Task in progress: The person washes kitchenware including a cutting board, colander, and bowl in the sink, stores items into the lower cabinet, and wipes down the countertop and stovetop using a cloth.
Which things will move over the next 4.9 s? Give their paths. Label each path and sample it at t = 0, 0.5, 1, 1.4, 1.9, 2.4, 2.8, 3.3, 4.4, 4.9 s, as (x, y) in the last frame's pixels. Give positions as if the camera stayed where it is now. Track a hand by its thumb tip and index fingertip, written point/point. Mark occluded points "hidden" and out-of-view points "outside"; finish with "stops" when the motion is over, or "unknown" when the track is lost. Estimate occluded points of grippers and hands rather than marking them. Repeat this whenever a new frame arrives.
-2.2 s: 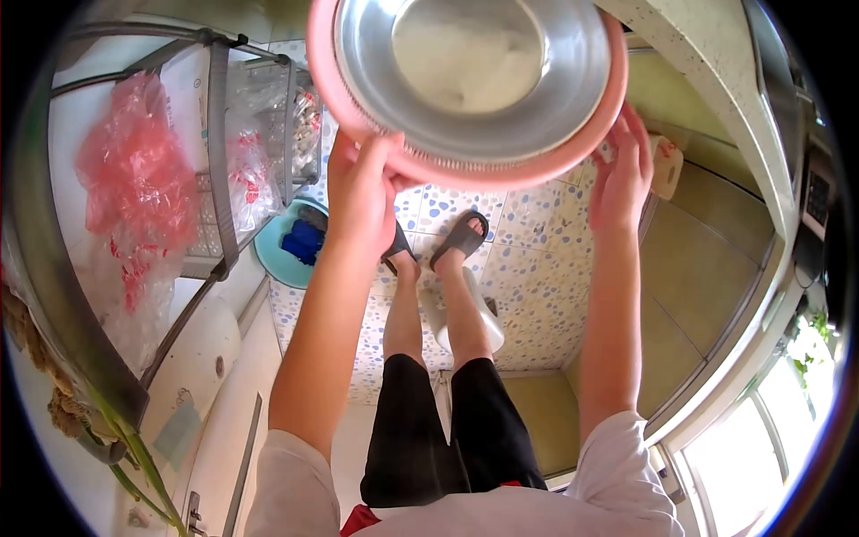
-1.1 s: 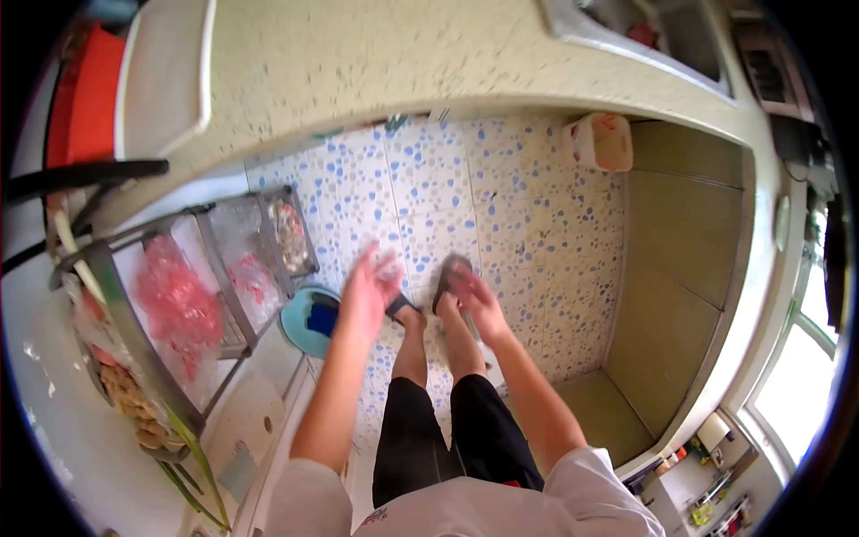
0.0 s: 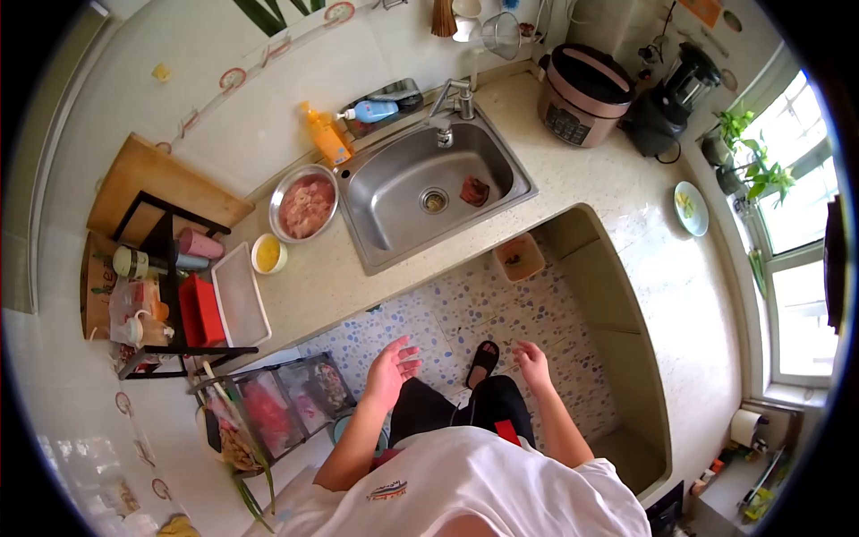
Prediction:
pink cloth with gray edging: (474, 191) (474, 191) (471, 192) (447, 174) (430, 170) (448, 148) (449, 156) (457, 169) hidden (443, 159)
left hand: (394, 347)/(407, 339) (410, 242)/(422, 242) (424, 199)/(434, 200) (439, 177)/(452, 174) (440, 168)/(444, 168) (439, 145)/(445, 145) (437, 160)/(438, 165) (440, 156)/(442, 155) (440, 158)/(449, 155) (433, 148)/(439, 151)
right hand: (519, 352)/(517, 342) (505, 205)/(504, 200) (477, 181)/(479, 182) (454, 169)/(451, 165) (448, 117)/(449, 101) (472, 146)/(466, 158) (455, 150)/(447, 149) (450, 158)/(458, 145) (450, 157)/(450, 154) (473, 162)/(468, 169)

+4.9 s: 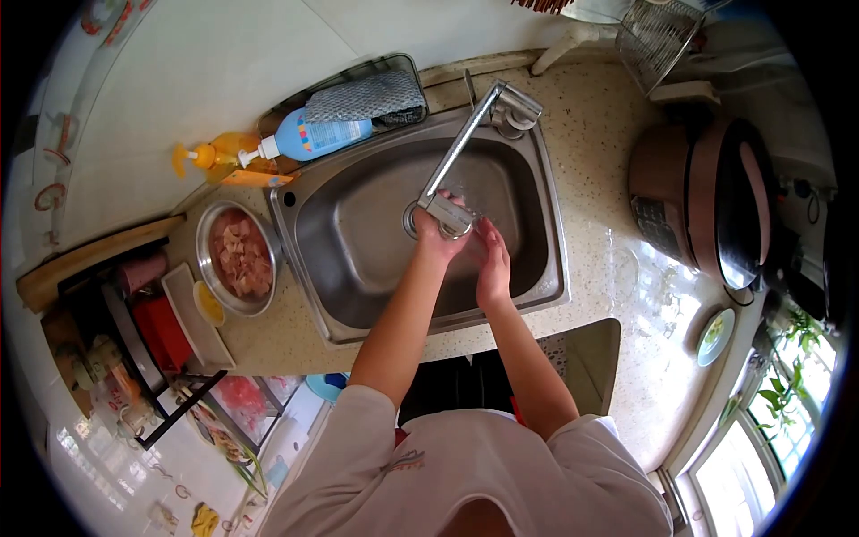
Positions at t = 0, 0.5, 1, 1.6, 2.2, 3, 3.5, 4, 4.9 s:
pink cloth with gray edging: (447, 201) (468, 206) (455, 243) (451, 195) (459, 241) (446, 243) (457, 231) (453, 239) hidden
left hand: (432, 182)/(441, 196) (472, 220)/(471, 204) (438, 201)/(457, 201) (454, 196)/(460, 191) (446, 218)/(457, 212) (416, 210)/(445, 202) (433, 203)/(457, 198) (429, 193)/(447, 209) (397, 263)/(439, 251)
right hand: (493, 232)/(484, 220) (482, 222)/(466, 209) (469, 245)/(472, 212) (469, 227)/(469, 206) (462, 230)/(465, 214) (455, 244)/(455, 231) (473, 232)/(465, 219) (483, 151)/(462, 111) (417, 285)/(419, 274)

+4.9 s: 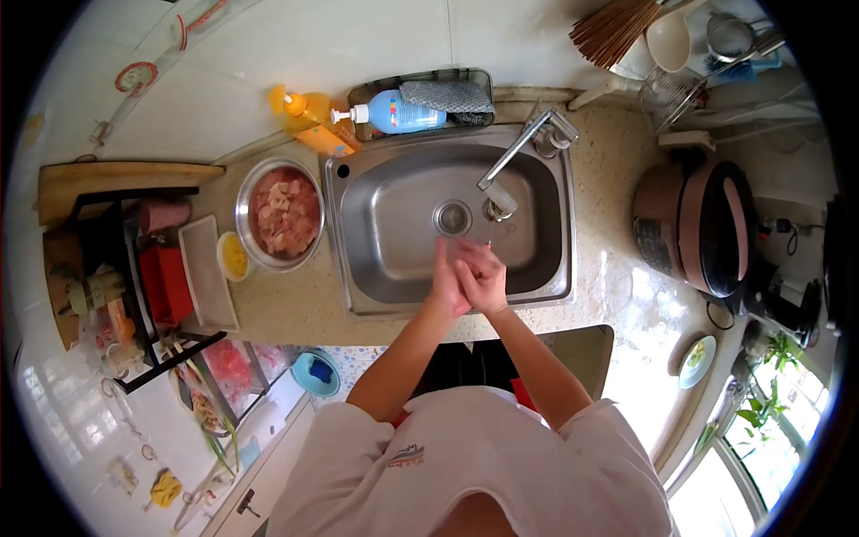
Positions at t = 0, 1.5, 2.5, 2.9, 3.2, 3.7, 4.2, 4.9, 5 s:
pink cloth with gray edging: hidden hidden (422, 299) (382, 313) (327, 349) (253, 321) (267, 296) (352, 311) (370, 313)
left hand: (440, 240)/(477, 236) (449, 221)/(448, 244) (410, 305)/(402, 284) (348, 335)/(347, 320) (295, 348)/(297, 342) (256, 339)/(242, 325) (273, 307)/(262, 287) (369, 334)/(366, 306) (386, 336)/(383, 306)
right hand: (461, 256)/(461, 249) (476, 277)/(482, 256) (437, 281)/(438, 276) (413, 273)/(414, 271) (348, 321)/(349, 319) (270, 332)/(263, 315) (273, 309)/(267, 288) (369, 332)/(374, 309) (388, 333)/(393, 309)

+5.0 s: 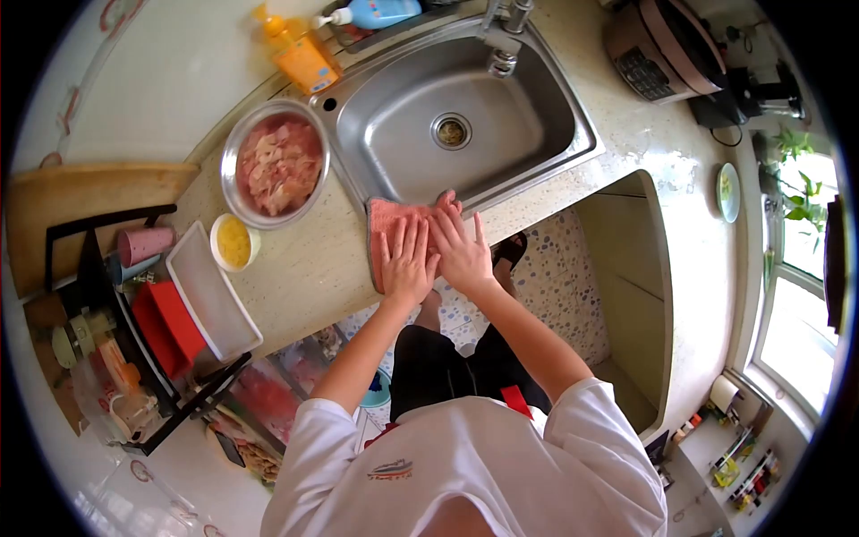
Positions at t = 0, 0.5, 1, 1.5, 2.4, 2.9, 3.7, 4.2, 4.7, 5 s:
pink cloth with gray edging: (409, 235) (560, 178) (607, 131) (572, 29) (644, 122) (699, 169) (696, 148) (706, 201) (700, 220) (693, 215)
pale blue plate with ginger and scallion: (729, 192) (729, 192) (729, 192) (729, 192) (729, 192) (729, 192) (729, 192) (729, 192) (728, 191) (714, 174)
left hand: (437, 255)/(422, 221) (573, 193)/(562, 161) (618, 162)/(614, 132) (582, 35)/(571, 22) (652, 139)/(638, 115) (703, 184)/(704, 165) (696, 155)/(695, 140) (708, 217)/(710, 201) (701, 241)/(707, 223) (699, 239)/(703, 222)
right hand: (439, 250)/(434, 218) (572, 180)/(570, 152) (620, 157)/(624, 130) (569, 44)/(574, 26) (645, 137)/(649, 122) (693, 178)/(706, 172) (695, 156)/(701, 148) (705, 216)/(713, 208) (727, 215)/(727, 214) (716, 202)/(716, 201)

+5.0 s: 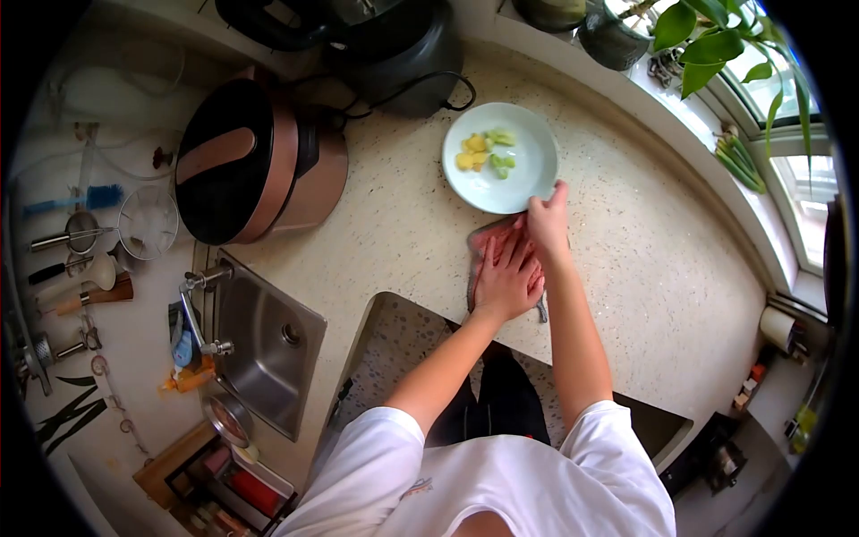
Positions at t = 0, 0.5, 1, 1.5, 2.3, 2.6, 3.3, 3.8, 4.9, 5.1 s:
pink cloth with gray edging: (502, 258) (525, 259) (509, 179) (521, 104) (557, 304) (536, 263) (635, 188) (601, 327) (701, 243) (705, 277)
pale blue plate with ginger and scallion: (501, 157) (396, 192) stops
left hand: (538, 279)/(536, 242) (539, 274)/(539, 239) (525, 190)/(508, 160) (527, 118)/(519, 88) (555, 336)/(569, 306) (533, 278)/(534, 243) (636, 202)/(643, 164) (591, 346)/(612, 319) (697, 256)/(708, 227) (699, 290)/(716, 268)
right hand: (533, 198)/(546, 181) (448, 219)/(457, 201) (504, 204)/(515, 168) (521, 113)/(530, 89) (531, 349)/(565, 319) (521, 288)/(550, 253) (638, 195)/(652, 175) (587, 344)/(614, 330) (705, 252)/(713, 235) (702, 290)/(714, 275)

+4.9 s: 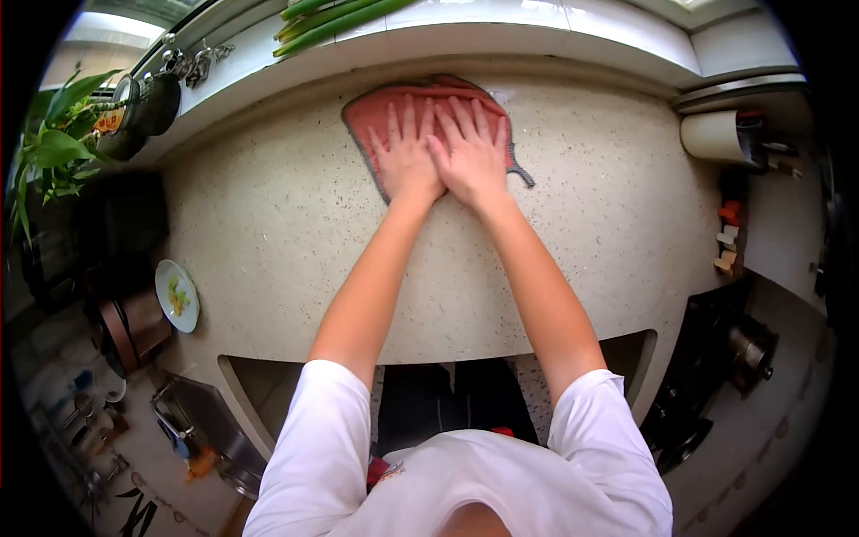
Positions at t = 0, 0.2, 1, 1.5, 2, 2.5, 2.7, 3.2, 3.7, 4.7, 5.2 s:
pink cloth with gray edging: (427, 132) (473, 164) (376, 295) (506, 128) (609, 230) (501, 315) (488, 267) (627, 137) (655, 276) (688, 201) (685, 272)
left hand: (445, 147)/(429, 102) (484, 184)/(484, 139) (375, 297)/(357, 269) (506, 119)/(494, 86) (617, 244)/(624, 215) (499, 324)/(500, 298) (483, 274)/(476, 245) (631, 138)/(630, 110) (655, 293)/(668, 268) (693, 203)/(700, 181) (679, 287)/(693, 269)
right hand: (430, 140)/(442, 105) (477, 184)/(494, 148) (371, 314)/(375, 280) (514, 127)/(514, 97) (611, 249)/(625, 222) (495, 336)/(510, 304) (485, 289)/(491, 253) (631, 142)/(635, 115) (648, 292)/(664, 272) (692, 202)/(700, 184) (677, 284)/(692, 274)

